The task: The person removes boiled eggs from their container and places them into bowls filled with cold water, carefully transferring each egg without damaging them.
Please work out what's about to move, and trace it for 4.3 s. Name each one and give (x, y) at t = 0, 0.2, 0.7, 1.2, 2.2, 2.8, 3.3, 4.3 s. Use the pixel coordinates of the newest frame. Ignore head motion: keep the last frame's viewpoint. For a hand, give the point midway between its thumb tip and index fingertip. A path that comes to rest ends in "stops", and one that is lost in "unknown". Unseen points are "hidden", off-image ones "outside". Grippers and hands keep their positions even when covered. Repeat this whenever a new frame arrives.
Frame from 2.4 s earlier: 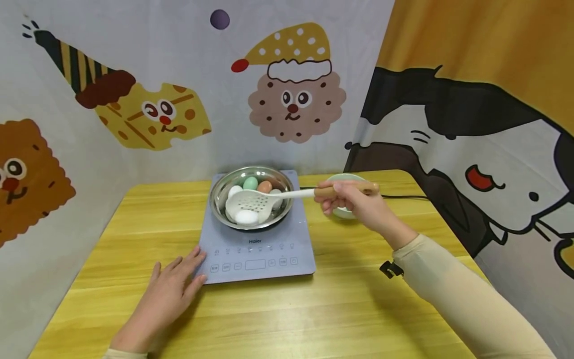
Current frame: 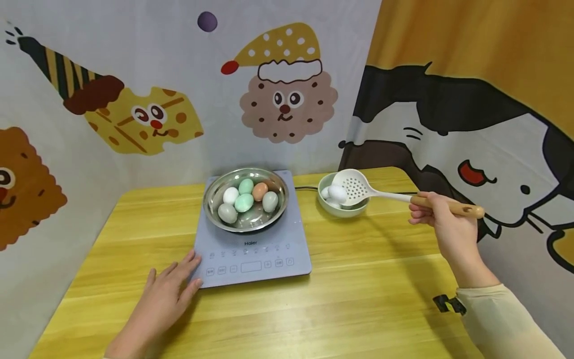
white slotted spoon with wooden handle: (404, 197) (399, 196) (407, 189) (318, 184) (267, 213) (288, 203) (321, 193) (396, 190)
gray egg: (228, 212) (228, 212) (228, 212) (228, 212) (233, 220) (232, 212) (264, 191) (341, 182)
right hand: (424, 193) (419, 194) (431, 189) (346, 195) (284, 222) (313, 193) (352, 187) (416, 188)

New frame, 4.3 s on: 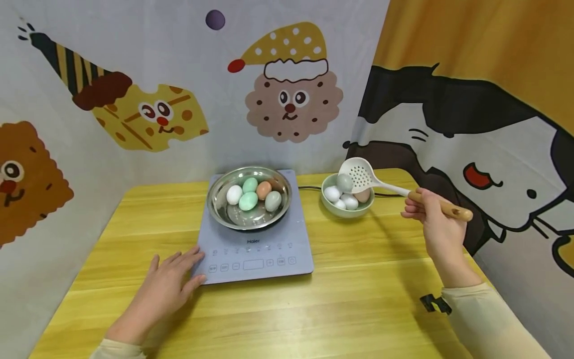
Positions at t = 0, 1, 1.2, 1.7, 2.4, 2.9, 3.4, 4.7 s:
white slotted spoon with wooden handle: (400, 190) (354, 186) (319, 192) (300, 202) (289, 210) (293, 194) (289, 198) (409, 190)
gray egg: (273, 200) (273, 200) (273, 200) (273, 200) (246, 219) (235, 217) (229, 212) (339, 177)
right hand: (421, 189) (382, 201) (342, 212) (310, 222) (304, 221) (312, 187) (311, 187) (442, 181)

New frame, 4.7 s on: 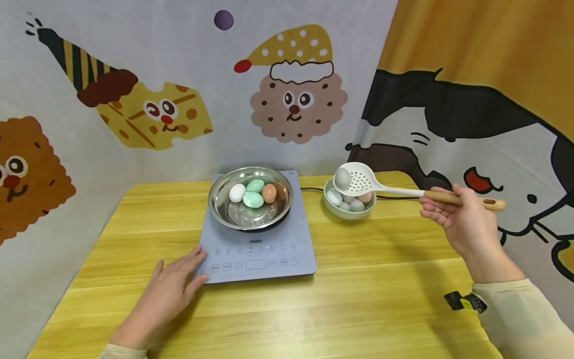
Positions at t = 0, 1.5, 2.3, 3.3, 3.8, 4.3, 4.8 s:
white slotted spoon with wooden handle: (413, 192) (382, 170) (287, 191) (295, 203) (289, 204) (302, 199) (375, 193)
mint green egg: (253, 199) (253, 199) (253, 199) (235, 217) (236, 210) (244, 199) (310, 182)
right hand: (445, 184) (412, 169) (302, 202) (313, 196) (314, 195) (331, 190) (402, 187)

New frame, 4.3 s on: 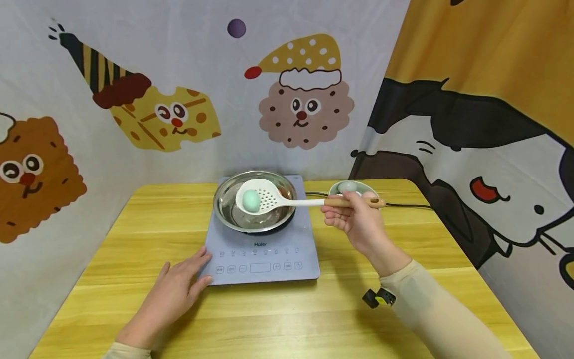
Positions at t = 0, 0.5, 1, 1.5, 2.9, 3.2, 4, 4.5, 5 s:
white slotted spoon with wooden handle: (309, 202) (380, 199) (426, 206) (426, 197) (338, 182) (307, 196) (297, 215) (299, 210) (306, 204)
mint green egg: (251, 201) (316, 186) (365, 186) (370, 180) (340, 193) stops
brown egg: (275, 198) (275, 198) (275, 198) (275, 198) (275, 198) (275, 198) (263, 219) (251, 221) (250, 208)
right hand: (337, 194) (408, 193) (458, 202) (452, 196) (358, 192) (315, 210) (312, 229) (319, 213) (333, 197)

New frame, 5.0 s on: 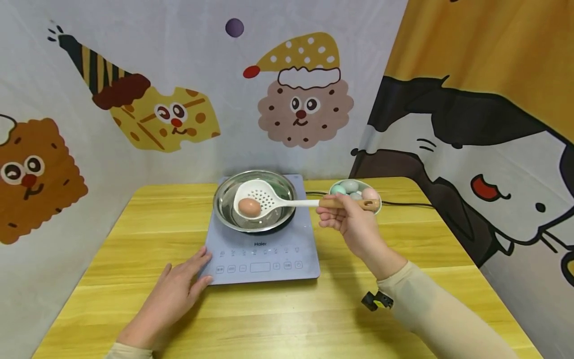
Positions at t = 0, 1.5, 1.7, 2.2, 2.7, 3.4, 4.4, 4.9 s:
white slotted spoon with wooden handle: (305, 203) (419, 202) (419, 204) (366, 187) (298, 185) (291, 204) (299, 204) (351, 197)
brown egg: (249, 207) (351, 207) stops
mint green egg: (260, 192) (260, 192) (260, 192) (260, 192) (260, 192) (252, 211) (240, 202) (290, 182)
right hand: (331, 196) (444, 210) (444, 211) (392, 195) (312, 197) (307, 216) (327, 197) (383, 194)

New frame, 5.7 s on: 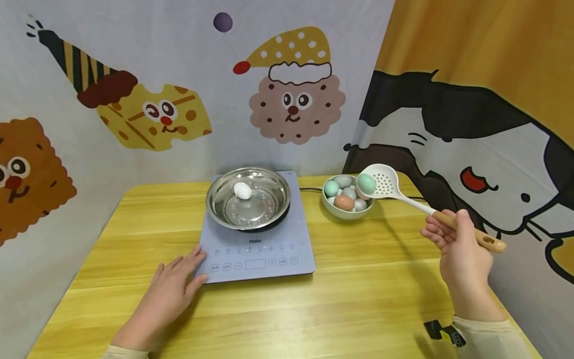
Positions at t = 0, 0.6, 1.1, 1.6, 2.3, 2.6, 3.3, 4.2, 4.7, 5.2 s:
white slotted spoon with wooden handle: (424, 207) (406, 205) (413, 197) (304, 185) (268, 203) (284, 206) (315, 193) (404, 189) stops
mint green egg: (366, 183) (363, 200) stops
white egg: (242, 190) (242, 190) (242, 190) (242, 190) (229, 211) (229, 214) (253, 188) (349, 181) (346, 187) (346, 187)
right hand: (455, 208) (426, 218) (432, 213) (322, 197) (283, 210) (302, 202) (343, 187) (426, 189) (428, 189) (423, 197)

